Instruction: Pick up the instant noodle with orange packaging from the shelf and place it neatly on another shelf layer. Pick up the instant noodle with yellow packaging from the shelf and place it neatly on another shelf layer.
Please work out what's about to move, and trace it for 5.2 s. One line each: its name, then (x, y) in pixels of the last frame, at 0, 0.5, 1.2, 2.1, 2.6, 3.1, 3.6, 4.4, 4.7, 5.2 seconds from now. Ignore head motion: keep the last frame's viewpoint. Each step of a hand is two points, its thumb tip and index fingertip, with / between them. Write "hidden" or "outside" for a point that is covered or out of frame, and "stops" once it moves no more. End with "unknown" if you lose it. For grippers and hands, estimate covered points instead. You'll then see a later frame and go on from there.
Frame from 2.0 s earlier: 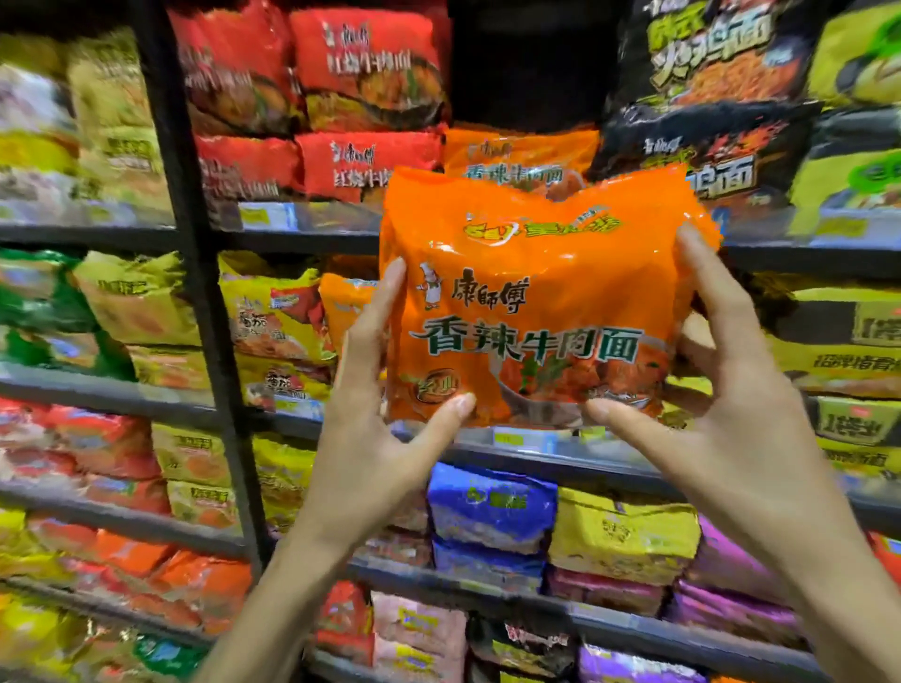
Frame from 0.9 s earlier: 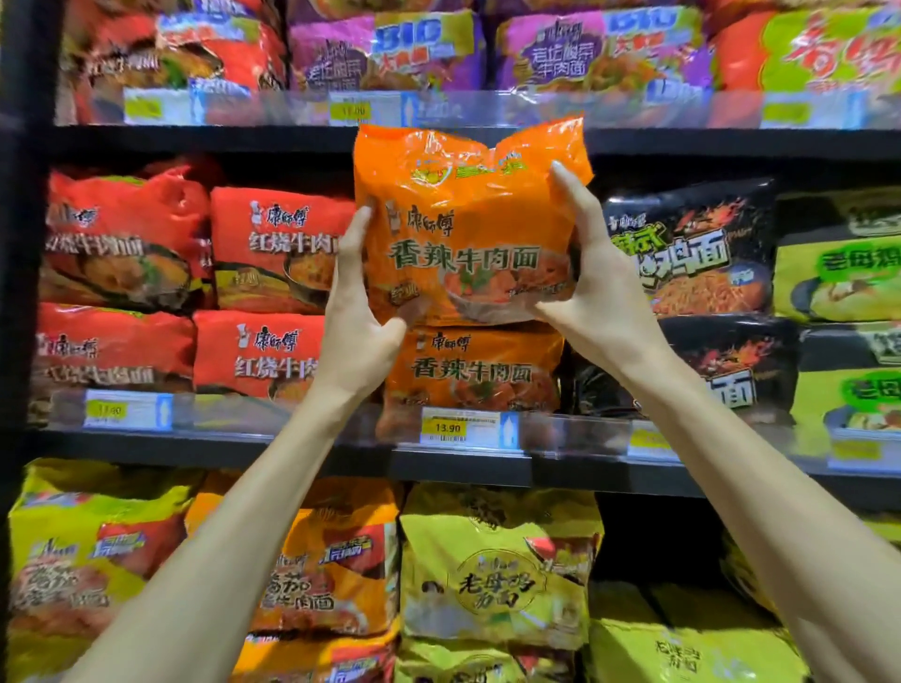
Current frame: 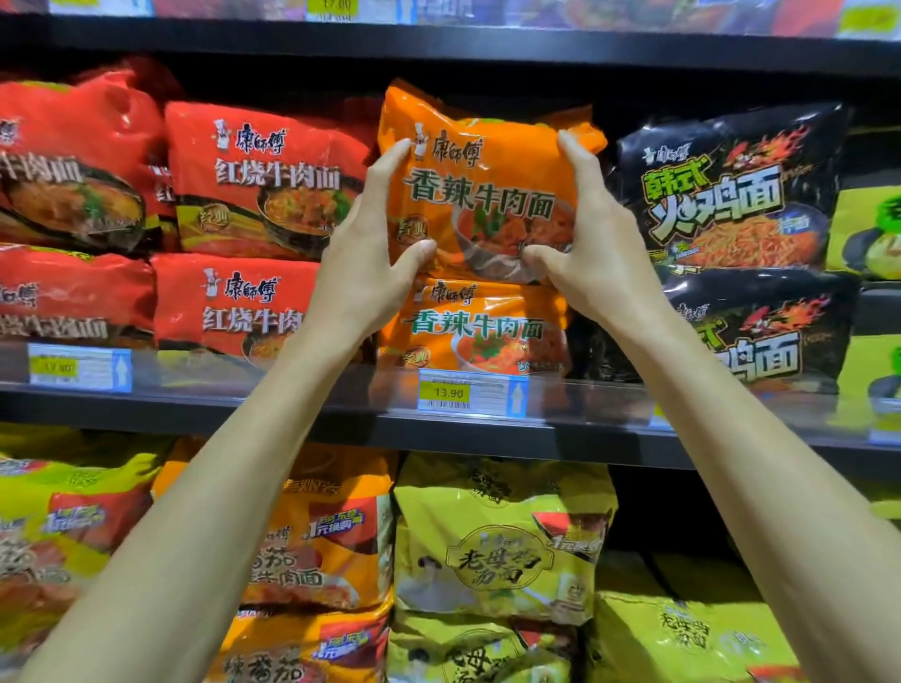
orange instant noodle multipack: (486, 190) (489, 187) (492, 190) (491, 186) (477, 206) (477, 206) hidden hidden hidden hidden
left hand: (431, 242)/(404, 143) (414, 243)/(392, 130) (427, 231)/(409, 127) (428, 297)/(425, 230) (390, 520)/(398, 426) outside/(384, 642) unknown
right hand: (521, 250)/(568, 133) (522, 251)/(581, 133) (540, 228)/(575, 130) (547, 300)/(567, 232) (516, 579)/(515, 456) outside unknown

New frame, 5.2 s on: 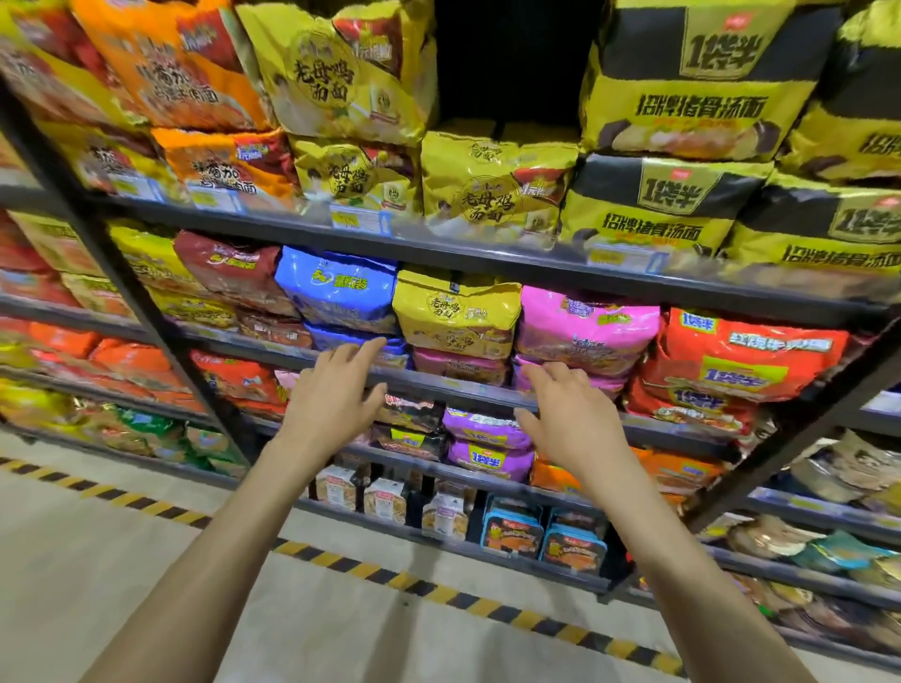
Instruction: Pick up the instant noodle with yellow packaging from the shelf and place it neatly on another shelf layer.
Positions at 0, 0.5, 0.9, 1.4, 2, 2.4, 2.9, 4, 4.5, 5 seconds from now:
yellow instant noodle multipack: (456, 315) (456, 315) (456, 315) (458, 310) (450, 317) (442, 334) (441, 354) (469, 68) (498, 78) (503, 63)
left hand: (384, 385)/(378, 338) (406, 352)/(393, 295) (426, 342)/(404, 282) (430, 331)/(410, 282) (425, 340)/(406, 287) (412, 360)/(389, 310) (409, 372)/(380, 305) (423, 98)/(361, 7) (448, 135)/(407, 71) (453, 109)/(419, 51)
right hand: (518, 410)/(526, 367) (486, 371)/(501, 306) (478, 359)/(500, 299) (469, 340)/(501, 299) (465, 353)/(499, 301) (455, 378)/(490, 323) (450, 404)/(502, 334) (493, 145)/(571, 18) (539, 159)/(576, 56) (535, 130)/(573, 34)

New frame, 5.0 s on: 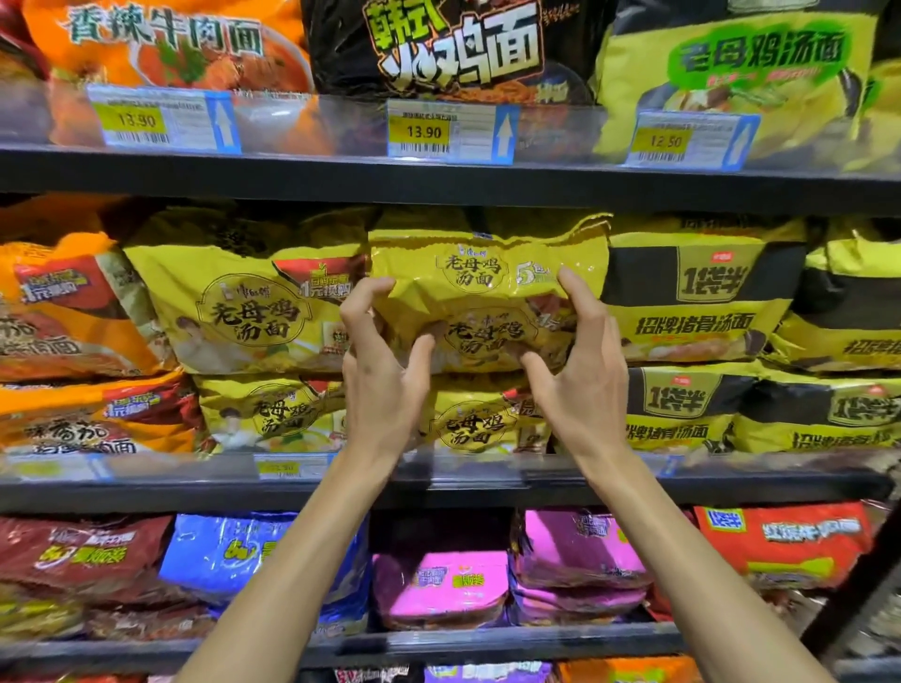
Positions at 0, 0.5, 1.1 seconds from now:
left hand: (427, 338)/(386, 287) (438, 311)/(396, 255) (423, 319)/(385, 241)
right hand: (525, 351)/(567, 269) (505, 338)/(557, 253) (518, 338)/(564, 248)

